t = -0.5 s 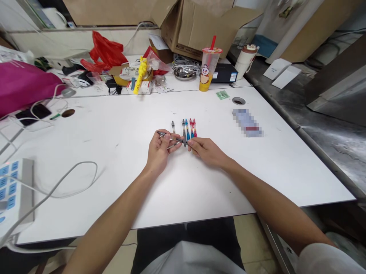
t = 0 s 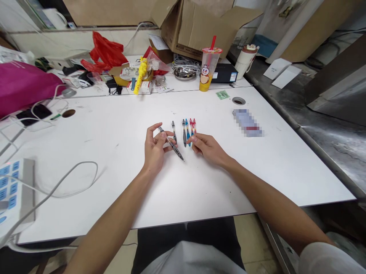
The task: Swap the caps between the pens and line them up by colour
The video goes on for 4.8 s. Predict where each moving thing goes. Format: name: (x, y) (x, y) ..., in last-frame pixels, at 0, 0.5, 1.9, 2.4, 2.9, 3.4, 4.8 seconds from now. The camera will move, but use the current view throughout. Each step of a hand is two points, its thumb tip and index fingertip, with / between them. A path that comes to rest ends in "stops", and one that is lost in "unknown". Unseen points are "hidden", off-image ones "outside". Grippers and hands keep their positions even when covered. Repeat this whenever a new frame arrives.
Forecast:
black gel pen: (172, 144) (172, 147) (177, 134) stops
black gel pen: (184, 132) (184, 132) (184, 132) (184, 126) (174, 129) (173, 136) (175, 137)
left hand: (167, 131)/(161, 126) (170, 131)/(165, 127) (173, 145)/(180, 139) (170, 142)/(176, 136) (162, 126)/(166, 127) (171, 130)/(169, 133) (167, 130)/(168, 134)
right hand: (192, 137)/(188, 146) (189, 143)/(187, 147) (180, 149)/(176, 142) (185, 141)/(180, 137) (189, 139)/(182, 134) (184, 143)/(187, 152) (186, 140)/(185, 141)

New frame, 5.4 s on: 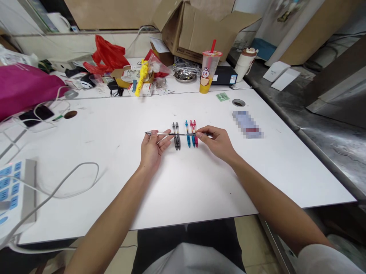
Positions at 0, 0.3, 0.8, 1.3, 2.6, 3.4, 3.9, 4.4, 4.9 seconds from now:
black gel pen: (166, 134) (164, 133) (167, 134) (155, 131) (170, 135) (175, 138) stops
left hand: (157, 128)/(158, 134) (154, 129)/(156, 133) (162, 129)/(162, 133) (151, 127)/(153, 129) (165, 129)/(164, 134) (172, 133)/(170, 135) (170, 132)/(168, 135) stops
right hand: (196, 134)/(196, 135) (200, 132)/(200, 134) (191, 140)/(191, 141) (197, 133)/(201, 142) (192, 141)/(189, 139) (189, 143)/(188, 141) (189, 143)/(190, 144) (187, 145)/(189, 146) (187, 145)/(189, 155)

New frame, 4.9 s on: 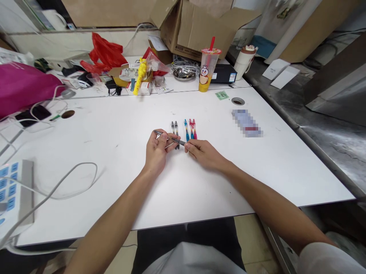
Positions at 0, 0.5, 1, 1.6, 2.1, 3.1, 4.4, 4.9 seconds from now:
black gel pen: (173, 139) (173, 145) (174, 141) (182, 134) stops
blue gel pen: (187, 132) (187, 132) (187, 132) (187, 132) (187, 132) (175, 138) (177, 137) (170, 135)
left hand: (169, 131)/(165, 135) (169, 132)/(163, 128) (169, 131)/(161, 122) (169, 134)/(170, 134) (171, 135)/(172, 136) (165, 128)/(169, 129) (171, 131)/(168, 134) (160, 131)/(161, 135)
right hand: (186, 144)/(188, 154) (187, 144)/(184, 147) (181, 162)/(172, 154) (183, 148)/(179, 144) (189, 149)/(184, 138) (193, 142)/(187, 142) (186, 143)/(187, 133) (191, 137)/(190, 134)

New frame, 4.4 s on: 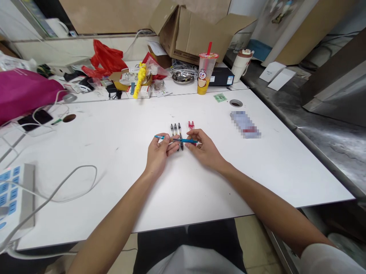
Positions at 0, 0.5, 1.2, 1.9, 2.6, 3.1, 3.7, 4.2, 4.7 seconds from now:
blue gel pen: (176, 139) (170, 137) (165, 137) (154, 134) (160, 135) (162, 135) (172, 138) (176, 140) (175, 139)
left hand: (171, 134)/(168, 137) (160, 133)/(161, 137) (161, 130)/(160, 135) (152, 128)/(154, 132) (158, 129)/(159, 134) (158, 130)/(157, 134) (166, 132)/(163, 136) (171, 134)/(169, 138) (170, 134)/(167, 137)
right hand: (186, 145)/(187, 135) (190, 139)/(189, 136) (190, 140)/(190, 141) (197, 133)/(197, 139) (194, 134)/(194, 144) (192, 139)/(192, 139) (189, 144)/(184, 137) (187, 144)/(185, 138) (188, 143)/(189, 142)

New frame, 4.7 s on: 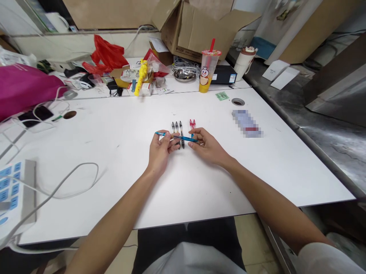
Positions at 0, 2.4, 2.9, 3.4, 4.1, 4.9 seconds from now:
blue gel pen: (176, 137) (186, 133) stops
red pen with blue grip: (192, 128) (192, 128) (192, 128) (191, 132) (176, 136) (178, 135)
right hand: (190, 141)/(190, 140) (187, 148)/(183, 143) (184, 149)/(181, 141) (193, 145)/(189, 137) (193, 138)/(188, 139) (190, 139)/(191, 133)

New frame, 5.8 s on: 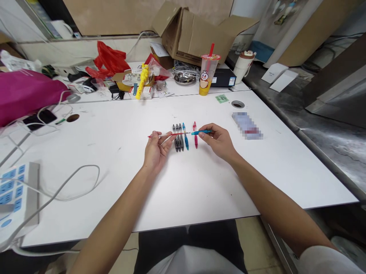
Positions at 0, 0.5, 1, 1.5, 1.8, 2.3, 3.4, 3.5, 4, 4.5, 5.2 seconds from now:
red pen with blue grip: (169, 135) (171, 137) (166, 135) (165, 134) (174, 138) (169, 136) (177, 138) (177, 139) (176, 140) (169, 142) (191, 133)
left hand: (155, 131)/(160, 135) (163, 129)/(166, 136) (161, 129)/(162, 134) (162, 128)/(162, 133) (169, 131)/(169, 135) (164, 129)/(163, 134) (174, 132)/(171, 136) (173, 132)/(171, 136) (172, 133)/(170, 137) (166, 131)/(160, 125) (186, 149)/(189, 138)
right hand: (198, 134)/(200, 132) (193, 141)/(192, 140) (197, 136)/(196, 140) (198, 135)/(198, 140) (192, 139)/(193, 145) (194, 141)/(192, 139) (190, 144)/(190, 141) (190, 143)/(190, 143) (189, 145)/(191, 148) (188, 147)/(191, 151) (196, 139)/(201, 149)

